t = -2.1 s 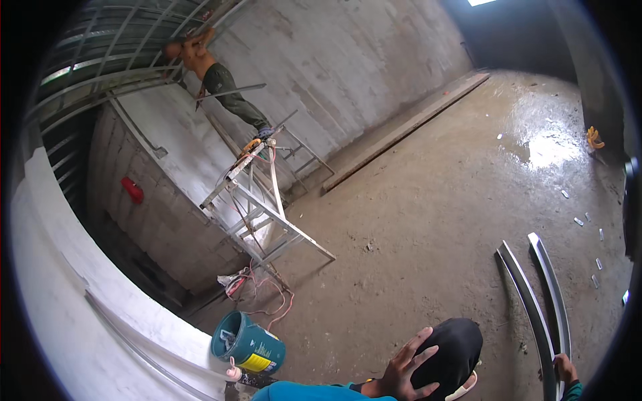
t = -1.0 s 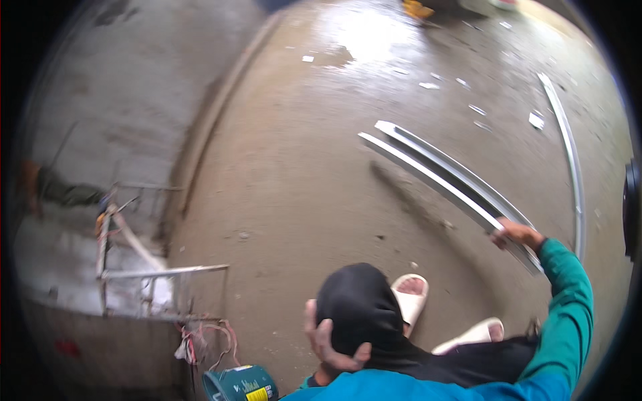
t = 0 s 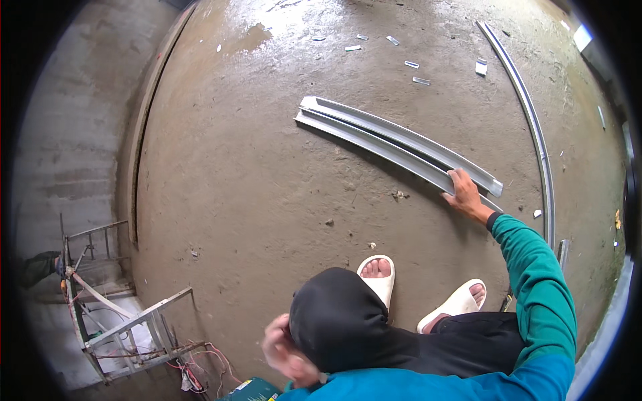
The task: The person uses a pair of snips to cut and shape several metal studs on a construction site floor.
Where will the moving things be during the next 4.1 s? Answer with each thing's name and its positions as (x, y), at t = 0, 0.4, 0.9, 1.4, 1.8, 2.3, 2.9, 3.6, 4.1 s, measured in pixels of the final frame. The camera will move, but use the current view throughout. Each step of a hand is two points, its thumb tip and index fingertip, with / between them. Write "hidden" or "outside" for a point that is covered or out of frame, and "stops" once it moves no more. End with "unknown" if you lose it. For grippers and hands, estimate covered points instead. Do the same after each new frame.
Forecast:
short metal stud channel: (403, 157) (421, 163) (397, 157) (402, 162) (394, 193) (423, 190) (411, 196) stops
short metal stud channel with tabbed end: (409, 138) (409, 138) (405, 141) (408, 148) (398, 178) (423, 178) stops
left hand: (295, 364)/(275, 326) (381, 173)/(387, 144) (401, 169)/(413, 133) (402, 172)/(416, 140) (397, 204)/(400, 168) (394, 192)/(404, 160) (468, 189)/(468, 184) (477, 194)/(477, 191) (477, 194)/(475, 188)
right hand: (444, 195)/(449, 173) (453, 194)/(460, 180) (449, 191)/(452, 174) (456, 195)/(460, 175) (456, 208)/(455, 187) (515, 285)/(515, 277) (488, 210)/(494, 205) (484, 197)/(486, 188) (486, 198)/(485, 194)

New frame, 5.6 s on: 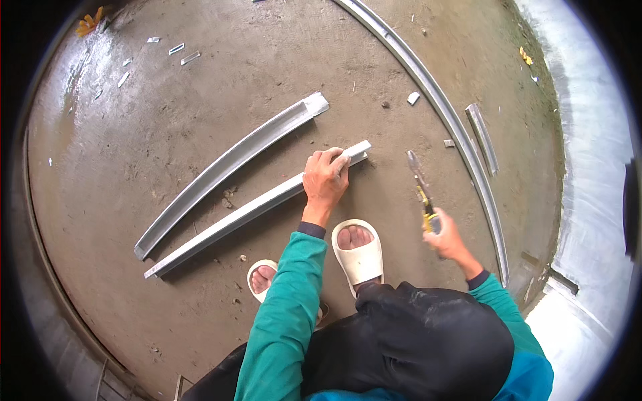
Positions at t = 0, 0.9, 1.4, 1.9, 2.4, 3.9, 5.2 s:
short metal stud channel: (255, 209) (255, 209) (255, 210) (255, 212) (253, 212) (252, 223) (241, 211)
yellow-handled tin snips: (423, 195) (372, 197) (370, 197) (370, 200) (370, 203) (366, 203) (378, 206)
left hand: (346, 161)/(346, 158) (345, 163)/(345, 159) (343, 165)/(344, 159) (340, 166)/(336, 158) (340, 168)/(337, 160) (337, 173)/(334, 164) (326, 158)/(305, 158)
right hand: (425, 234)/(426, 212) (382, 238)/(383, 208) (377, 235)/(382, 204) (370, 232)/(380, 211) (372, 232)/(380, 213) (370, 229)/(378, 235) (381, 241)/(388, 236)

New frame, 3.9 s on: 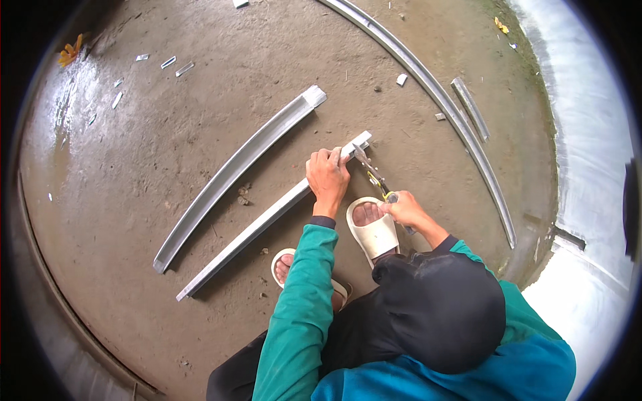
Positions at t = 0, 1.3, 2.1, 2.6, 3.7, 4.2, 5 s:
short metal stud channel: (271, 215) (261, 204) (268, 211) (269, 211) (267, 211) (266, 208) (263, 207)
yellow-handled tin snips: (376, 179) (381, 181) (380, 184) (379, 182) (372, 181) (367, 180) (364, 176)
left hand: (345, 157)/(340, 149) (333, 144)/(313, 147) (341, 157)/(328, 151) (343, 155)/(329, 152) (338, 153)/(324, 153) (335, 152)/(320, 152) (334, 151)/(313, 152)
right hand: (382, 205)/(389, 210) (394, 214)/(399, 209) (395, 216)/(398, 207) (393, 215)/(400, 203) (384, 209)/(388, 207) (377, 212)/(383, 208) (372, 199)/(378, 200)

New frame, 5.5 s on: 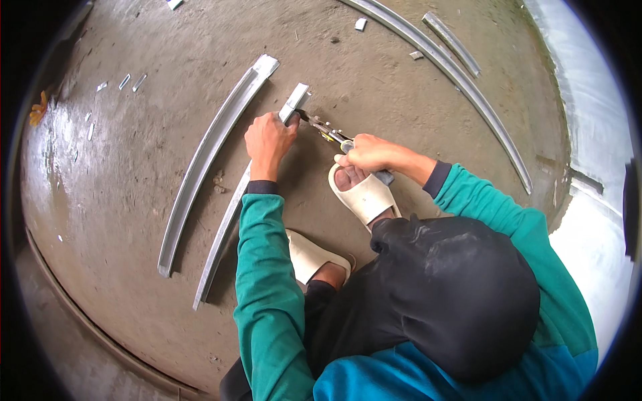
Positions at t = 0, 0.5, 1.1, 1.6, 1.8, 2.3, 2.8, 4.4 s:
short metal stud channel: (239, 196) (234, 202) (236, 199) (237, 199) (232, 198) (232, 197) (225, 212) (212, 218)
yellow-handled tin snips: (335, 136) (329, 136) (334, 133) (336, 128) (330, 128) (334, 128) (383, 120) (383, 120)
left hand: (297, 119)/(280, 124) (291, 120)/(275, 121) (290, 123)/(278, 118) (284, 120)/(278, 115) (283, 121)/(274, 116) (284, 121)/(273, 115) (290, 126)/(272, 125) (277, 140)/(259, 130)
right hand: (341, 162)/(356, 164) (346, 167)/(353, 166) (347, 161)/(353, 163) (356, 153)/(357, 146) (348, 156)/(351, 149) (356, 151)/(356, 146) (390, 121)/(385, 83) (293, 87)/(297, 105)

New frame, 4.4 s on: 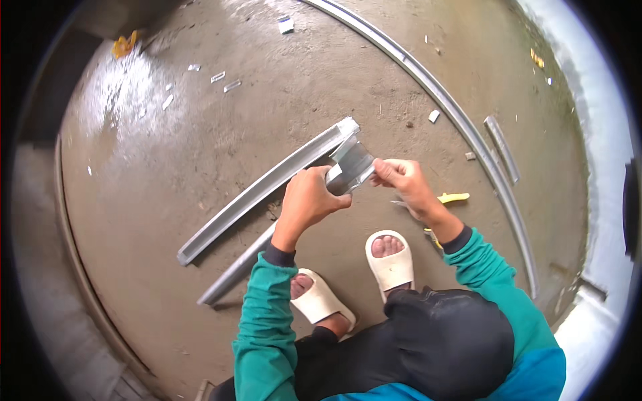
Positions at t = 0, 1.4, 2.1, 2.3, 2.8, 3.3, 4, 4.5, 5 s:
short metal stud channel: (267, 239) (256, 242) (222, 179) (228, 170) (230, 180) (229, 188) (232, 189) stops
yellow-handled tin snips: (431, 213) (431, 213) (424, 211) (431, 212) (400, 211) (371, 221) (358, 226) stops
left hand: (346, 200)/(333, 184) (297, 214)/(291, 187) (291, 193)/(296, 175) (284, 185)/(284, 162) (274, 186)/(257, 184) (265, 190)/(269, 189) stops
right hand: (375, 163)/(370, 176) (431, 242)/(440, 186) (442, 232)/(450, 195) (448, 232)/(448, 222) (423, 249)/(417, 233) (421, 244)/(395, 215) (410, 245)/(384, 216) stops

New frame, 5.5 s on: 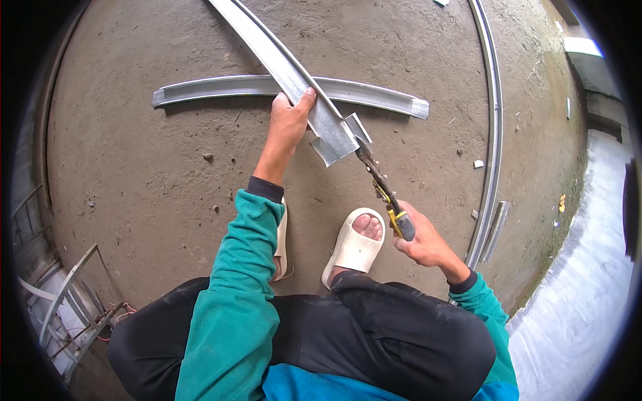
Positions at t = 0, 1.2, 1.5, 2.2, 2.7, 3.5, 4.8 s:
short metal stud channel: (281, 64) (287, 70) (286, 69) (272, 63) (266, 67) (276, 69) (287, 71)
yellow-handled tin snips: (385, 192) (387, 189) (386, 188) (401, 204) (390, 177) (399, 217) (390, 201)
left hand: (313, 88)/(311, 92) (320, 97)/(318, 98) (317, 95)/(316, 99) (308, 97)/(307, 97) (295, 94)/(293, 87) (303, 89)/(305, 94) (314, 88)/(313, 91)
right hand: (398, 242)/(391, 206) (391, 219)/(401, 212) (392, 214)/(405, 210) (417, 239)/(414, 228) (386, 214)/(392, 207) (405, 271)/(390, 234) (402, 249)/(395, 211)

